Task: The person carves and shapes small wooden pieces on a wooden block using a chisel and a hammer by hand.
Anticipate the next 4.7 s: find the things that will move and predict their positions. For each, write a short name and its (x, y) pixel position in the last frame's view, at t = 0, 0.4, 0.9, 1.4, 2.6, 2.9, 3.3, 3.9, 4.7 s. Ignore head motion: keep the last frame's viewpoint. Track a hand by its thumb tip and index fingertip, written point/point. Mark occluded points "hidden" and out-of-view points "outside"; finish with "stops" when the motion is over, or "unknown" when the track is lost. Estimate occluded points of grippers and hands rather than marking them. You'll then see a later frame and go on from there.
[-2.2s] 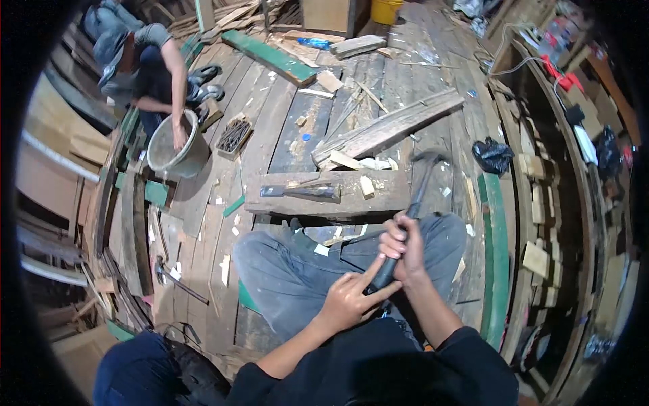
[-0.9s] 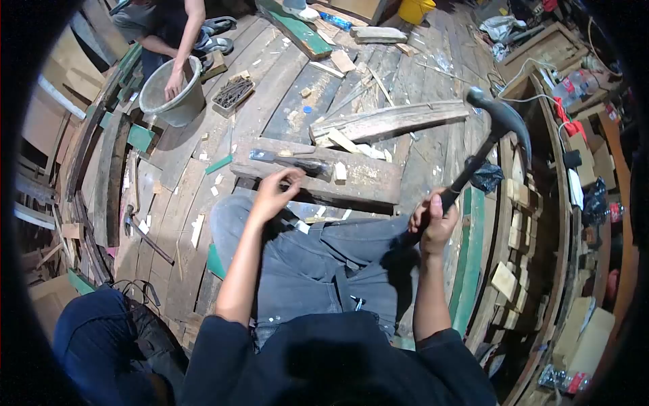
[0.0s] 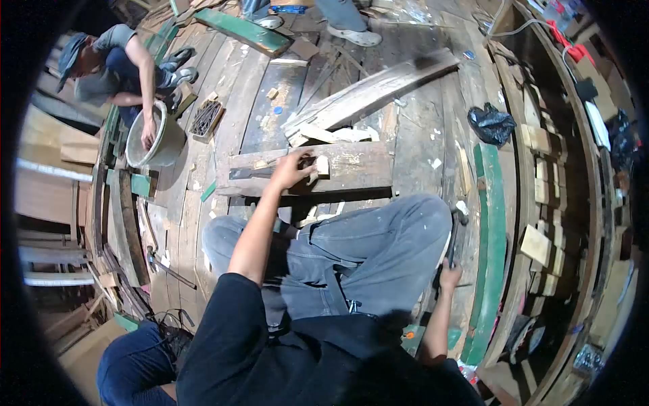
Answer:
black-handled claw hammer: (453, 238) (457, 218) (457, 218) (457, 218) (452, 224) (452, 232) (452, 232) hidden hidden
wood chisel: (270, 172) (258, 178) (269, 177) (265, 182) (255, 175) stops
left hand: (315, 173)/(310, 151) (288, 188)/(290, 173) (283, 193)/(298, 176) (273, 196)/(293, 188) (255, 191)/(258, 185) (256, 195)/(258, 187) (264, 199)/(267, 189) (261, 193)/(265, 186) (323, 242)/(327, 231)
right hand: (445, 259)/(451, 259) (470, 267)/(471, 264) (451, 256)/(453, 250) (452, 255)/(452, 248) (445, 264)/(446, 258) (422, 262)/(428, 255) (430, 250)/(428, 242) (405, 235)/(409, 230) (502, 294)/(506, 288)

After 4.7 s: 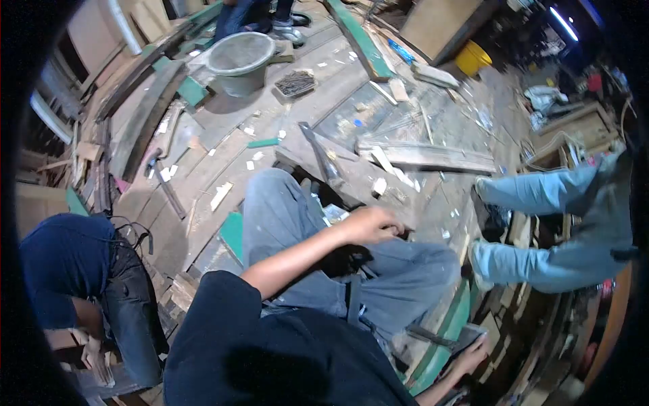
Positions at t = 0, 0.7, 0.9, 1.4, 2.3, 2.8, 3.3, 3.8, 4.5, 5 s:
square-headed club hammer: (461, 348) (396, 219) (387, 212) (397, 216) (460, 211) (392, 207) (397, 207) (393, 209) (400, 202) (383, 211)
left hand: (393, 235)/(398, 228) (387, 254)/(388, 242) (377, 252)/(378, 237) (384, 265)/(377, 264) (427, 210)/(427, 197) (381, 242)/(377, 240) (384, 243)/(380, 242) (383, 246)/(380, 246) (385, 243)/(382, 241) (378, 251)/(374, 248)
right hand: (482, 336)/(481, 336) (418, 227)/(401, 222) (387, 217)/(374, 216) (390, 210)/(388, 223) (433, 180)/(428, 196) (385, 203)/(388, 213) (389, 204)/(391, 214) (385, 207)/(388, 217) (386, 202)/(386, 214) (376, 209)/(380, 220)

